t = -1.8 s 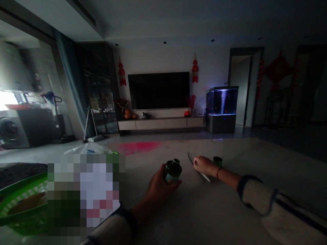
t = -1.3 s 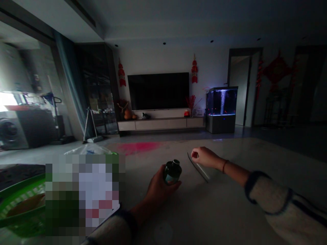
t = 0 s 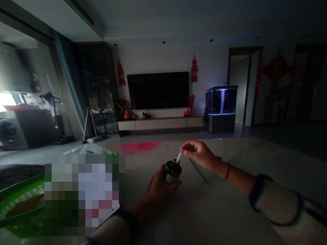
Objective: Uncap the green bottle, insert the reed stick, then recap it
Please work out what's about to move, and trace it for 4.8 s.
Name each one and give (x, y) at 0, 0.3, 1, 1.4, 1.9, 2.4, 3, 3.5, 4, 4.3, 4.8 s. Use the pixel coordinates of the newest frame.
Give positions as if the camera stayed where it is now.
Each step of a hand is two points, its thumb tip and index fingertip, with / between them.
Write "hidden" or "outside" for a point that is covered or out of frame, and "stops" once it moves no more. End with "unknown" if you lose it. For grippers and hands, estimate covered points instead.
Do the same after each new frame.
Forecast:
thin black reed stick: (196, 169) (196, 169) (196, 169) (196, 169) (196, 169) (194, 164) (188, 164) (191, 137) (192, 134) (189, 137) (181, 140)
right hand: (181, 152)/(181, 151) (179, 158)/(179, 156) (177, 163)/(175, 162) (184, 152)/(182, 152) (193, 165)/(197, 165) (198, 165)/(197, 165) (192, 165)/(192, 166) (191, 139)/(191, 140) (190, 138)/(190, 139) (185, 145)/(185, 146) (178, 156)/(177, 156)

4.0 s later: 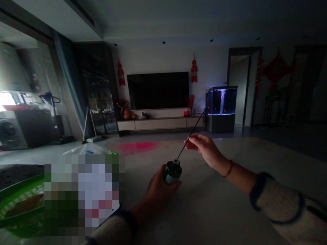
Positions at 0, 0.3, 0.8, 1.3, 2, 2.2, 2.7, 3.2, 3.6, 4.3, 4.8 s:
green glass bottle: (173, 172) (172, 172) (172, 173) (172, 172) (172, 171) (172, 171) (172, 170) (181, 161) (184, 163) stops
thin black reed stick: (191, 134) (188, 137) (181, 140) (181, 144) (178, 144) (178, 144) (178, 142) (186, 135) (186, 135) (187, 139) (187, 141)
left hand: (180, 182)/(172, 167) (180, 182)/(173, 167) (180, 182)/(173, 168) (179, 182)/(172, 168) (179, 181)/(172, 167) (178, 182)/(173, 167) (180, 181)/(171, 163) (171, 173)/(168, 165) stops
right hand: (189, 139)/(189, 140) (184, 145)/(184, 146) (177, 156)/(177, 156) (177, 157)/(177, 153) (173, 174)/(171, 162) (173, 177)/(171, 162) (173, 174)/(172, 161) (181, 159)/(181, 152) (184, 162)/(182, 153) (182, 162)/(184, 150) (183, 171)/(181, 158)

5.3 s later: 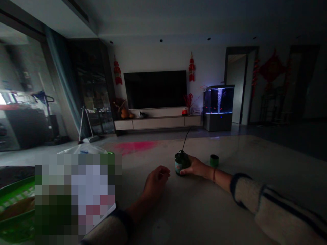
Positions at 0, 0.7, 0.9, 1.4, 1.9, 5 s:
right hand: (181, 175)/(178, 163) (185, 178)/(178, 162) (182, 175)/(178, 158) (187, 149)/(182, 149) (185, 153)/(182, 153) unknown

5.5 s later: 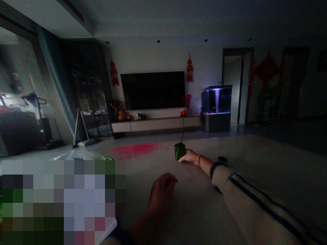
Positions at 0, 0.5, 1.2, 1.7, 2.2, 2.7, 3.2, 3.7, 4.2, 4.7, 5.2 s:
green glass bottle: (180, 151) (180, 151) (179, 152) (179, 154) (180, 154) (179, 155) (180, 156) (181, 156) (180, 154) (180, 156) (183, 158)
thin black reed stick: (183, 130) (183, 130) (177, 135) (174, 136) (172, 134) (174, 134) (177, 134) (181, 134) stops
right hand: (178, 162)/(179, 157) (178, 162)/(179, 155) (177, 162)/(176, 152) (180, 164)/(176, 155) (181, 166)/(177, 157) (181, 167)/(179, 162) (184, 169)/(180, 163) (185, 169)/(181, 164) (184, 166)/(178, 159) (184, 167)/(179, 161) (188, 172)/(181, 164)

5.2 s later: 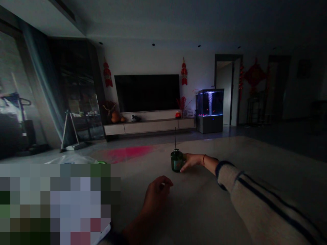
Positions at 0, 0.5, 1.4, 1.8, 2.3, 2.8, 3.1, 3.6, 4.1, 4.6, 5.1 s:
thin black reed stick: (175, 137) (175, 138) (175, 138) (175, 138) (181, 136) (183, 138) (182, 139) (182, 139) (182, 139) (182, 139) (176, 137)
left hand: (168, 185)/(171, 186) (168, 184)/(172, 186) (168, 187)/(163, 192) (170, 186)/(163, 192) (169, 186)/(163, 192) (170, 186)/(164, 193) (169, 187)/(163, 193) (169, 193)/(163, 196) (170, 195)/(175, 197) (163, 187)/(160, 164) (165, 185)/(159, 164)
right hand: (181, 174)/(175, 166) (197, 158)/(197, 157) (186, 161)/(190, 167) (182, 148)/(181, 148) (178, 141)/(179, 142) (178, 149)/(181, 148) (183, 150)/(187, 155) (185, 178)/(191, 180) (188, 174)/(184, 174) (199, 169)/(184, 156) (174, 150)/(173, 149)

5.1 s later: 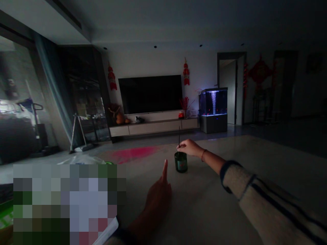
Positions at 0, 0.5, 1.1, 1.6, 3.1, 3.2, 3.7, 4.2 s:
thin black reed stick: (179, 137) (182, 137) (177, 139) (178, 140) (206, 181) stops
left hand: (169, 185)/(163, 163) (170, 186)/(174, 188) stops

